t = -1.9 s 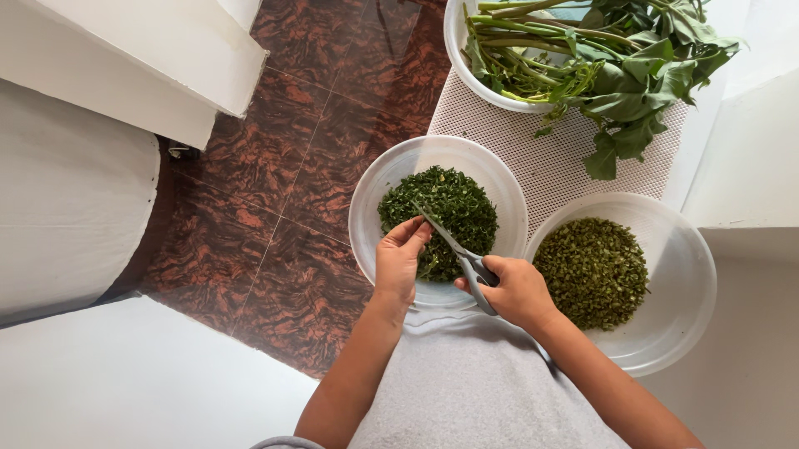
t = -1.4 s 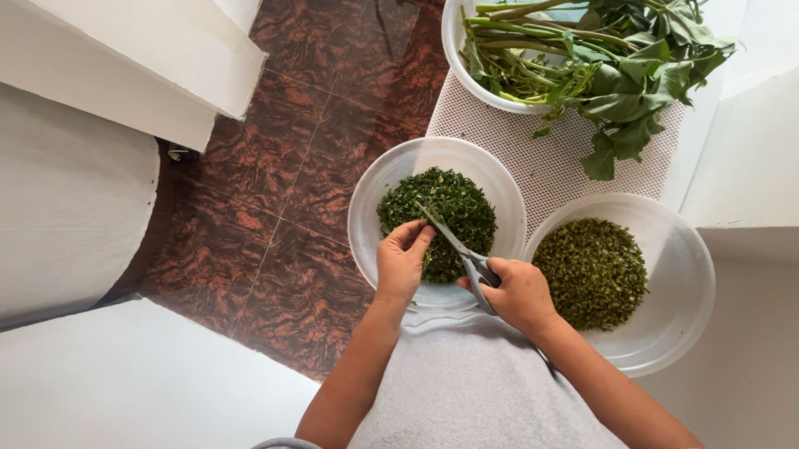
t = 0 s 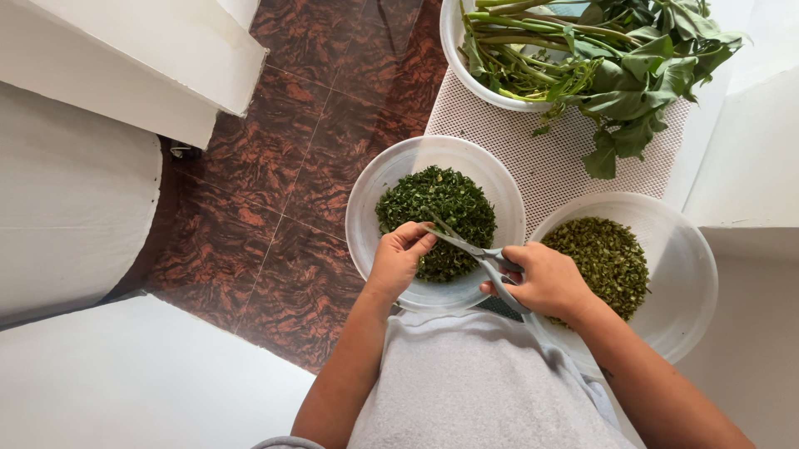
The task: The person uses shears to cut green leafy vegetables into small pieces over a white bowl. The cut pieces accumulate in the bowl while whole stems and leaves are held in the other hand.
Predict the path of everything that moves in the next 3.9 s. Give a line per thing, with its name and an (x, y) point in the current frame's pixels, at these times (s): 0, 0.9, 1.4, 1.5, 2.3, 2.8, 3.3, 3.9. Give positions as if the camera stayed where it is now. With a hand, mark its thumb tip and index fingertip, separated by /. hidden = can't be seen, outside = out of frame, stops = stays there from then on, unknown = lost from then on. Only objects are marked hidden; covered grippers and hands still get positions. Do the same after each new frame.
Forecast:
right hand: (480, 291)/(514, 278) (484, 279)/(518, 270) (487, 284)/(520, 273) (486, 286)/(522, 274) (474, 288)/(509, 281) (466, 289)/(500, 284) (467, 288)/(493, 284) (463, 292)/(490, 290)

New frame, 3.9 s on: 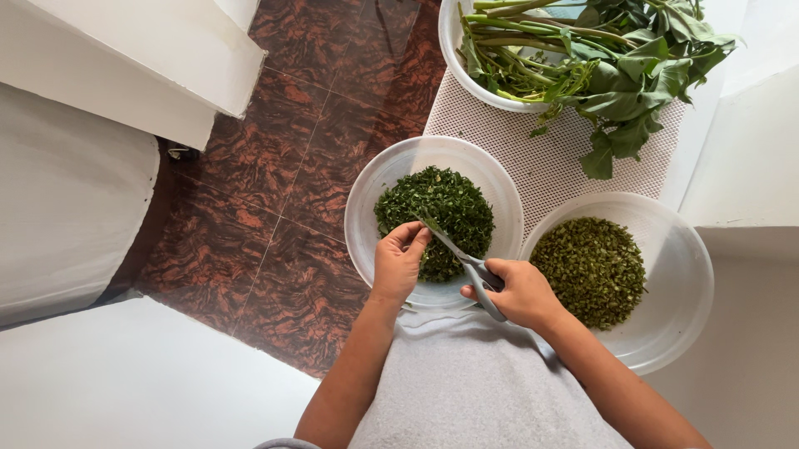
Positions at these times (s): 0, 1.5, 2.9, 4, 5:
left hand: (427, 230)/(432, 226) (432, 241)/(432, 245) (424, 241)/(427, 242) (428, 239)/(434, 238) (430, 240)/(433, 241)
right hand: (461, 292)/(488, 291) (480, 296)/(503, 289) (475, 295)/(503, 289) (467, 296)/(496, 293) (475, 296)/(495, 289)

